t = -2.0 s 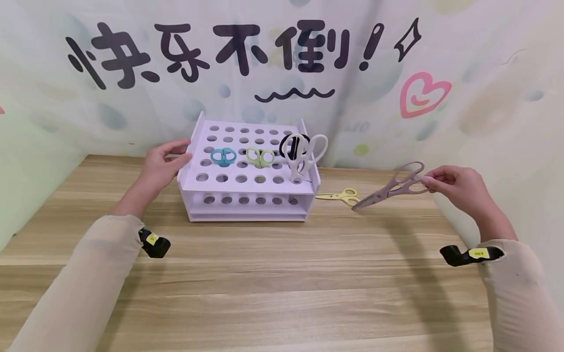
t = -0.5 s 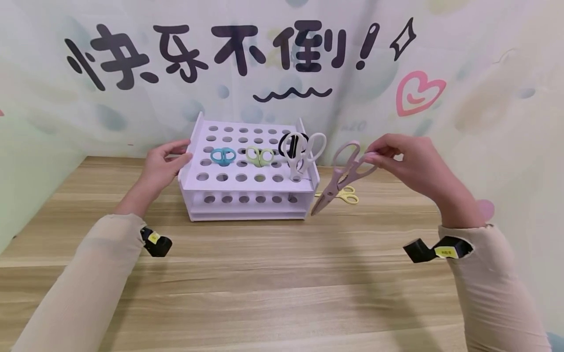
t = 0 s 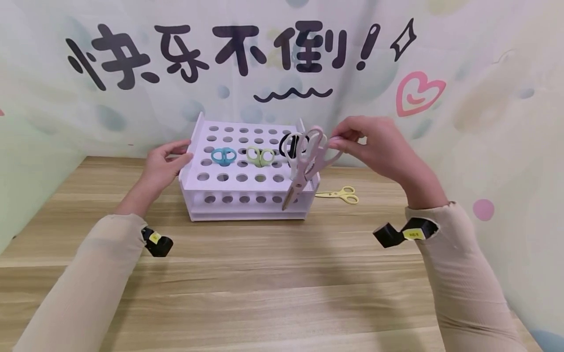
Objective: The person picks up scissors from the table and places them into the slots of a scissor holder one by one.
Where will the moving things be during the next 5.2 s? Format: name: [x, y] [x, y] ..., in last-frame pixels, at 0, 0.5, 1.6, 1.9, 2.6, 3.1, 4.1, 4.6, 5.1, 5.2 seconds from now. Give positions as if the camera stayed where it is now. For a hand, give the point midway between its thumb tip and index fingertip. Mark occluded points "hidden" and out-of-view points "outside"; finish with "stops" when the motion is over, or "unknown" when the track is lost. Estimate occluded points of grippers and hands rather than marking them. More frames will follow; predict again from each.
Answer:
large mauve scissors: [305, 172] [282, 153] [275, 137] [273, 145] [264, 158] stops
right hand: [330, 147] [307, 123] [297, 104] [290, 115] [273, 127] [271, 131] [272, 135] [273, 129] [297, 117] [304, 117]

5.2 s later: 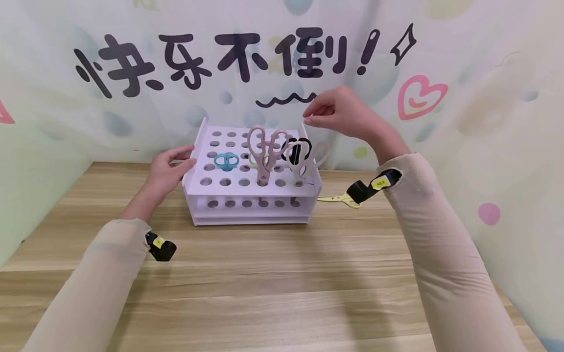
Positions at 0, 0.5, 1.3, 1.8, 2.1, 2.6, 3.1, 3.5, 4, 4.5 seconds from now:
right hand: [305, 122] [335, 135] [361, 168] [366, 189] [361, 197] [358, 201] [353, 203] stops

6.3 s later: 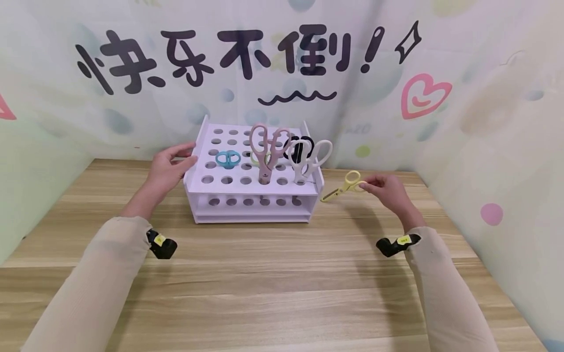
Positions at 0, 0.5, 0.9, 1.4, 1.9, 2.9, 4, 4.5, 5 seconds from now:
small yellow scissors: [345, 187] [346, 185] [344, 184] [337, 190] [318, 190] [254, 184] [234, 159] [232, 147] [228, 134]
right hand: [360, 186] [361, 180] [359, 178] [353, 180] [333, 178] [264, 173] [244, 146] [240, 133] [233, 118]

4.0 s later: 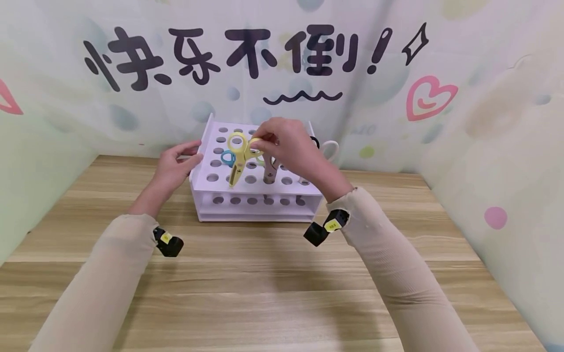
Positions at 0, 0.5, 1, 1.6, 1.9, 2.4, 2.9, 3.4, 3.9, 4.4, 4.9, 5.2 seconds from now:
small yellow scissors: [241, 158] [239, 146] [235, 133] [237, 146] [234, 146] [230, 153] [224, 158] [223, 163] [227, 169] [229, 172] stops
right hand: [251, 145] [247, 132] [241, 117] [240, 129] [237, 129] [236, 137] [224, 141] [224, 152] [230, 164] [235, 166] [237, 162] [237, 161]

